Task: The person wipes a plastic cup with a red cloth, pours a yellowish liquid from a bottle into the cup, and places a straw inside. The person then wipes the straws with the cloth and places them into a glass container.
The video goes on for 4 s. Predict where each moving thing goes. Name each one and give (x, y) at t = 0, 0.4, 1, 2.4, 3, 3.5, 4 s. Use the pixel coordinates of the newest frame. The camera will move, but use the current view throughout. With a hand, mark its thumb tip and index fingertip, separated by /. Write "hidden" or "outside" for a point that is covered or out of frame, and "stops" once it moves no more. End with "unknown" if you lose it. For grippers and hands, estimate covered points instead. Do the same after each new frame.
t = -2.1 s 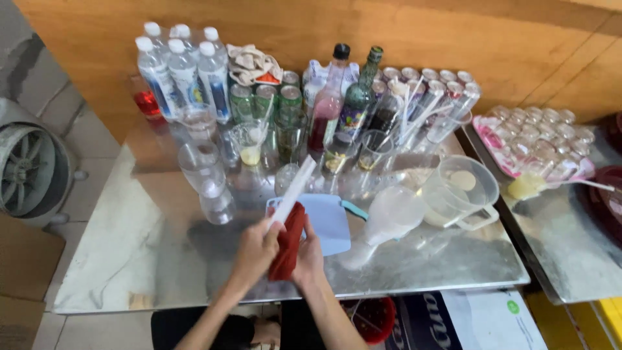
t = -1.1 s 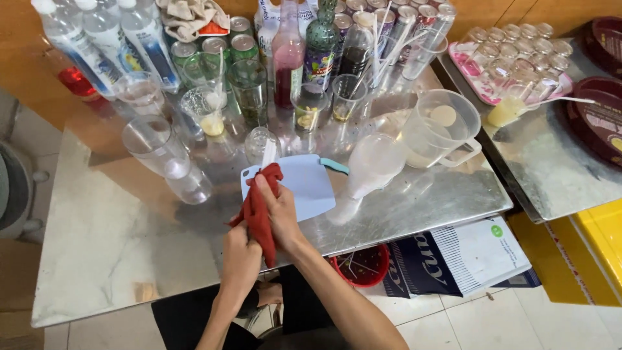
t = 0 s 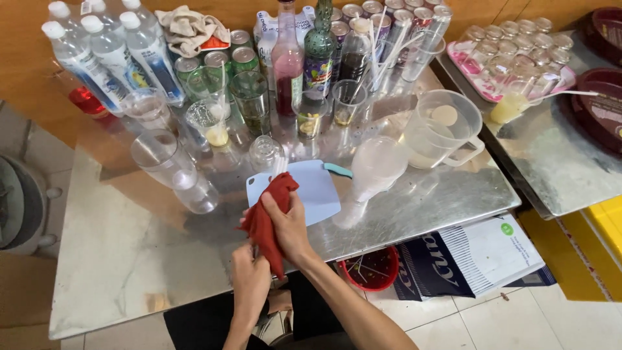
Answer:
red cloth: (266, 220) (292, 164) (267, 231) (291, 252) (300, 229) (283, 233) (281, 204)
bunch of white straws: (271, 199) (261, 219) (257, 204) (242, 249) (256, 208) (281, 220) (267, 241)
left hand: (264, 255)/(268, 261) (255, 252)/(268, 267) (253, 231)/(267, 249) (198, 256)/(219, 231) (256, 239)/(265, 242) (279, 260)/(278, 266) (257, 260)/(261, 285)
right hand: (264, 194)/(267, 197) (303, 135)/(299, 141) (279, 192)/(237, 194) (270, 256)/(280, 268) (311, 193)/(274, 192) (284, 185)/(267, 199) (288, 162)/(270, 179)

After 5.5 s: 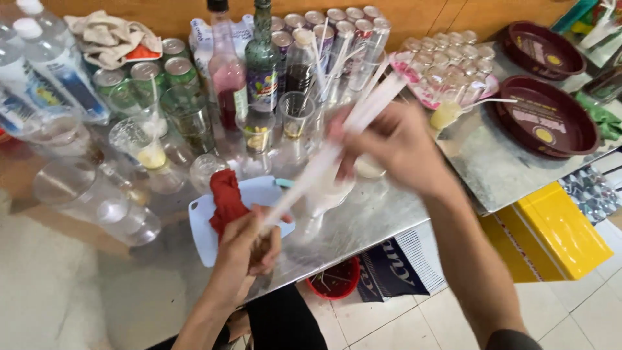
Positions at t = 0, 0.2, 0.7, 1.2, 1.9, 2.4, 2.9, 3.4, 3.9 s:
bunch of white straws: (335, 148) (372, 1) (350, 4) (340, 47) (336, 61) stops
left hand: (259, 210)/(291, 221) (241, 194)/(272, 200) (223, 207)/(249, 215) (226, 202)/(251, 213) (232, 211)/(253, 222) (229, 214)/(250, 226) (138, 190)/(161, 196) (128, 273)/(132, 262) (157, 297)/(162, 287)
right hand: (335, 134)/(326, 132) outside outside (332, 30)/(349, 33) (333, 2)/(361, 22) (331, 14)/(356, 52) (254, 80)/(252, 67) (210, 232)/(211, 215) (218, 256)/(219, 218)

